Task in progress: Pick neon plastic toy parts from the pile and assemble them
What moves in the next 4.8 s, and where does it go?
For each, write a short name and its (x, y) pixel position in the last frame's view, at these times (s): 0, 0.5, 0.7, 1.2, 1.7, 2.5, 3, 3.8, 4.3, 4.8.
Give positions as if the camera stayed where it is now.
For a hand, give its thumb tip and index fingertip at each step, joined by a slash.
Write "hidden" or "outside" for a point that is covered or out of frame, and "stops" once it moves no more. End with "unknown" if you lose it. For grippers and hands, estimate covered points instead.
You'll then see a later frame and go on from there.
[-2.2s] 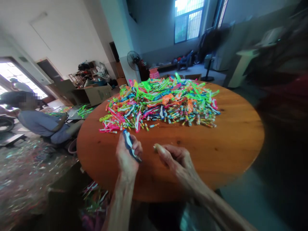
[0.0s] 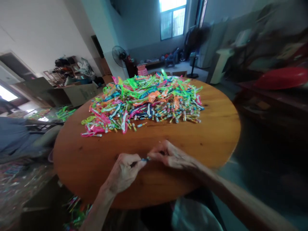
blue and white plastic toy: (139, 162) (69, 200) hidden hidden hidden hidden hidden hidden hidden hidden
small patterned tube with white tip: (149, 158) (76, 161) hidden hidden hidden hidden hidden hidden hidden hidden
pink and white plastic toy: (125, 122) (125, 122) (125, 122) (125, 122) (122, 136) (128, 151) (125, 160) (137, 151) (141, 148) (141, 147)
small patterned tube with white tip: hidden hidden hidden (145, 132) (144, 131) (145, 132) (145, 132) (146, 145) (148, 144) hidden
left hand: (144, 162)/(139, 173) (72, 187)/(76, 188) unknown
right hand: (149, 157)/(159, 165) (144, 132)/(141, 130) (147, 133)/(145, 134) (145, 133)/(147, 135) (148, 134)/(147, 134) (147, 133)/(148, 134) (146, 134)/(148, 136) (150, 149)/(150, 149) (154, 147)/(153, 148) unknown

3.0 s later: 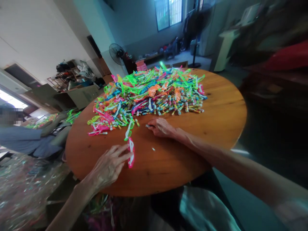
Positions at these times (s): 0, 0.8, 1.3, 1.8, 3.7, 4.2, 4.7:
pink and white plastic toy: (131, 153) (142, 145) (146, 141) (146, 140) hidden hidden hidden
small patterned tube with white tip: (148, 126) (150, 138) (152, 137) hidden hidden hidden hidden
green and white plastic toy: (129, 129) (129, 129) (129, 129) (129, 129) (129, 129) (133, 124) (141, 131)
left hand: (121, 161)/(133, 155) (139, 149)/(140, 149) (144, 142)/(142, 147) (145, 140)/(142, 146) (115, 142)/(113, 137) (132, 128)/(132, 131) (139, 132)/(138, 137)
right hand: (149, 127)/(151, 130) (155, 141)/(154, 142) (158, 139)/(158, 140) unknown

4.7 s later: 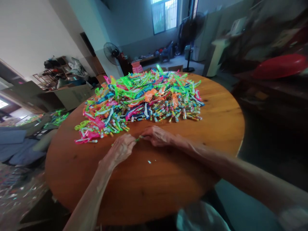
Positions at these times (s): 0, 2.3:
left hand: (133, 141)/(132, 147) (91, 159)/(91, 152)
right hand: (145, 138)/(144, 141) (143, 148)/(146, 149)

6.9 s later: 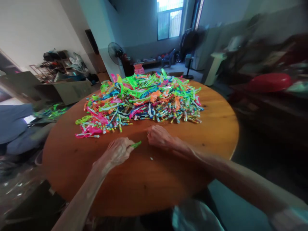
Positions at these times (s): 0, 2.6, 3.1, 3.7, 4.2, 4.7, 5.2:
neon green plastic toy: (134, 146) (145, 147) (126, 159) hidden hidden hidden hidden
blue and white plastic toy: hidden hidden hidden hidden hidden (133, 147) (138, 153)
left hand: (132, 147)/(134, 149) (146, 146)/(146, 153) (131, 157)/(131, 164) (76, 167)/(78, 161) (115, 116)/(112, 119) (131, 143)/(125, 137) (134, 153)/(139, 150)

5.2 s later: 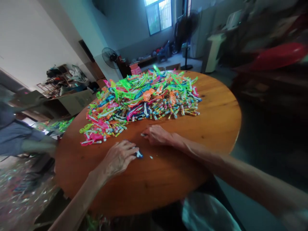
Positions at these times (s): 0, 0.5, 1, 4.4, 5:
blue and white plastic toy: (138, 154) (142, 149) (141, 148) hidden hidden
neon pink plastic toy: hidden hidden hidden (92, 138) (130, 144)
left hand: (135, 155)/(139, 150) (137, 150)/(138, 152) (136, 153)/(141, 149) (87, 146)/(92, 143) (129, 146)/(124, 154)
right hand: (146, 137)/(147, 138) (150, 140)/(151, 143) (148, 136)/(147, 136) (102, 146)/(99, 145) (155, 139)/(157, 141)

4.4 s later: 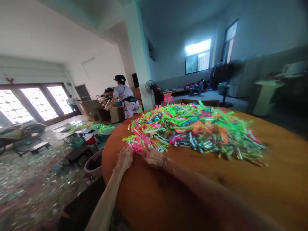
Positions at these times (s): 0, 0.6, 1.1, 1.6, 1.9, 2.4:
neon pink plastic toy: (137, 148) (177, 167) (191, 173) (196, 173) stops
left hand: (132, 153)/(135, 152) (176, 169)/(169, 175) (192, 172)/(189, 176) (194, 173)/(193, 177) (195, 173)/(193, 178) (195, 170)/(196, 178)
right hand: (145, 157)/(141, 156) (204, 174)/(204, 177) (209, 174)/(207, 177) unknown

